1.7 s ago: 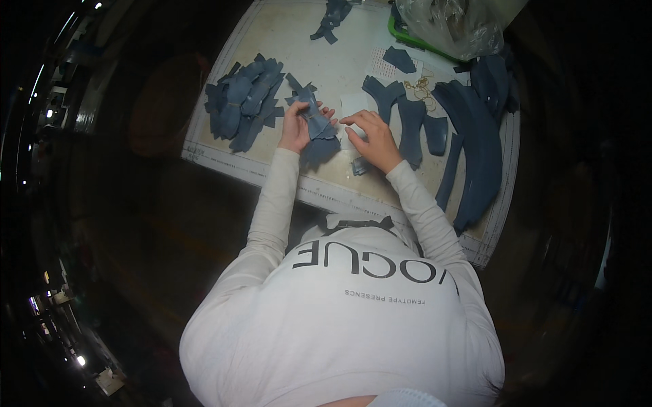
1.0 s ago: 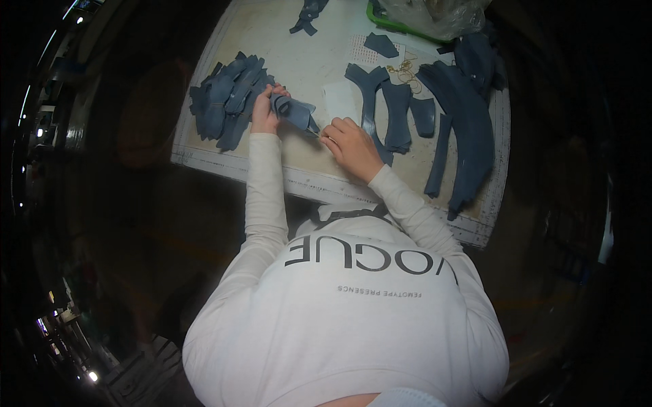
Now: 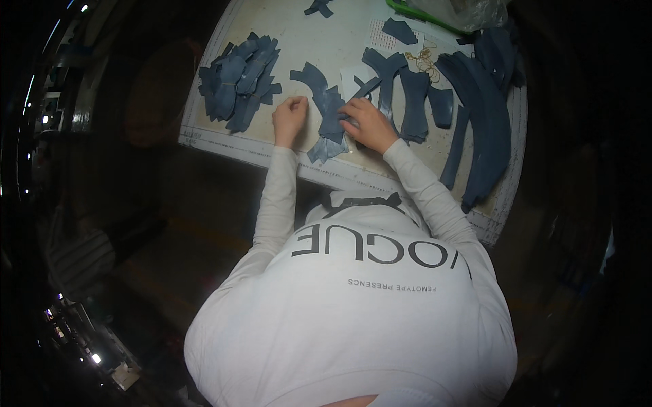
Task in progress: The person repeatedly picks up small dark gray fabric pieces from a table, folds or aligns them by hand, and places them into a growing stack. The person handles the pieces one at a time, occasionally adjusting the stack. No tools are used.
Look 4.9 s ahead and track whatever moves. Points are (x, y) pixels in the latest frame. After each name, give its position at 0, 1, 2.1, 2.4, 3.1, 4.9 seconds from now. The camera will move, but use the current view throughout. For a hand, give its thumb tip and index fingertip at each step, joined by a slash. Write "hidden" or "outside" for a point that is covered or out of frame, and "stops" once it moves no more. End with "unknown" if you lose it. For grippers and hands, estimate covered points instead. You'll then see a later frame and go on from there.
pair of small gray fabric panels: (332, 124) (348, 101) (275, 108) (265, 103) (335, 110) (361, 106)
pair of hourglass-shaped gray fabric pieces: (328, 105) hidden (322, 109) (296, 83) (358, 105) (421, 98)
left hand: (304, 100)/(302, 101) (322, 98)/(347, 100) (274, 107)/(281, 100) (265, 99)/(268, 92) (345, 109)/(346, 102) (358, 105)/(364, 104)
right hand: (346, 121)/(343, 109) (377, 83)/(377, 79) (321, 103)/(325, 92) (306, 87)/(314, 82) (367, 105)/(370, 101) (417, 100)/(421, 92)

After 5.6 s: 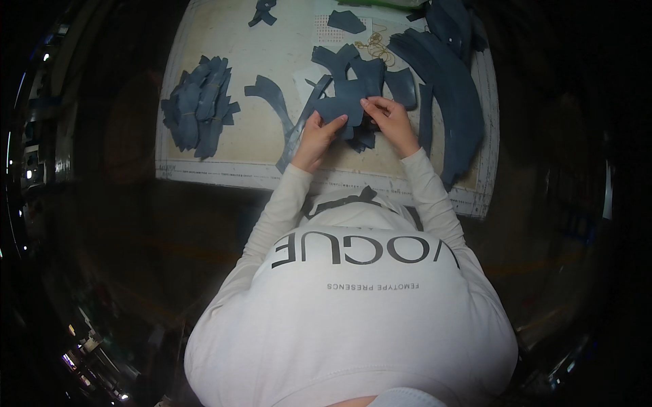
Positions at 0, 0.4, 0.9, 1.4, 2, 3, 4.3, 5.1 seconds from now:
pair of small gray fabric panels: (339, 107) (345, 114) (399, 84) (399, 84) (402, 89) stops
pair of narrow gray fabric strips: (315, 98) (315, 98) (315, 98) (315, 98) (297, 114) (291, 132) (390, 76) (428, 124)
left hand: (340, 114)/(339, 106) (323, 103)/(340, 105) (317, 106)/(325, 102) (276, 125)/(275, 121) (289, 118)/(281, 118) (267, 104)/(262, 102) (378, 81)/(391, 91) (426, 162)/(422, 178)
right hand: (366, 104)/(364, 100) (352, 117)/(353, 107) (403, 85)/(408, 81) (395, 93)/(405, 69) (352, 96)/(350, 87) (286, 100)/(300, 102) (389, 55)/(392, 49) (430, 85)/(429, 81)

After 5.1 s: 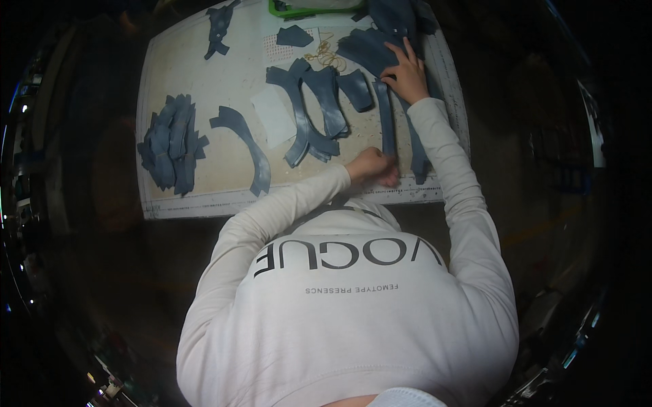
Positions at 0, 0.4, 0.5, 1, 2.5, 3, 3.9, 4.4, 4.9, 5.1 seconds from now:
pair of curved gray fabric strips: (252, 146) (252, 146) (249, 145) (242, 150) (249, 136) (252, 138) (294, 104) (299, 109) stops
white paper sheet: (274, 116) (274, 116) (274, 116) (274, 116) (274, 116) (274, 116) (274, 116) (274, 116) (260, 111) (266, 118)
left hand: (395, 157)/(395, 174) (287, 133)/(291, 136) (250, 140)/(252, 143) (229, 148)/(236, 142) (262, 151)/(254, 150) (262, 153)/(250, 152) (284, 76)/(279, 79) (286, 94)/(279, 101) (291, 113)/(287, 110) (286, 133)/(253, 117)
right hand: (385, 80)/(384, 77) (342, 93)/(340, 86) (308, 116)/(309, 111) (261, 167)/(261, 157) (266, 135)/(263, 132) (266, 148)/(263, 146) (303, 126)/(301, 112) (310, 124)/(311, 115) (305, 125)/(309, 117) (306, 127)/(310, 118)

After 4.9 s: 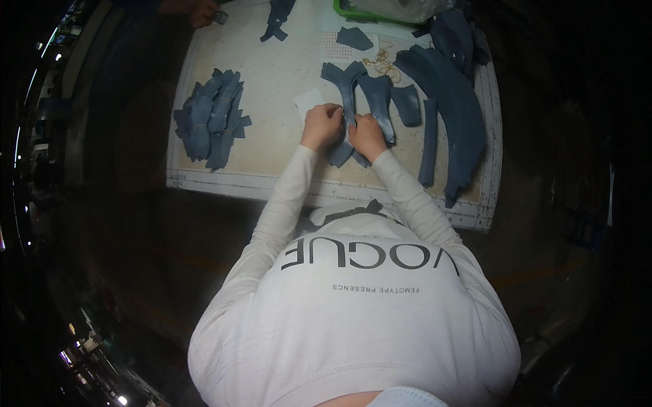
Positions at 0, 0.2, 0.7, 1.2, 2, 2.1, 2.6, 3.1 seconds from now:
pair of curved gray fabric strips: (349, 112) (347, 111) (347, 111) (342, 113) (331, 120) (326, 126) (321, 128) (315, 135)
stack of curved gray fabric strips: (349, 114) (347, 112) (347, 112) (342, 114) (331, 121) (326, 126) (321, 129) (315, 135)
white paper sheet: (311, 104) (315, 112) (269, 103) stops
left hand: (340, 112)/(335, 108) (330, 131)/(301, 108) (271, 114)/(254, 104) (340, 123)/(330, 126) (330, 131)/(320, 131) (323, 138)/(313, 136) (320, 142)/(308, 135) (297, 172)/(294, 166)
right hand: (350, 126)/(355, 120) (351, 128)/(356, 121) (344, 129)/(348, 117) (344, 125)/(344, 118) (332, 129)/(328, 129) (326, 137)/(321, 136) (362, 162)/(356, 153) (343, 190)/(334, 185)

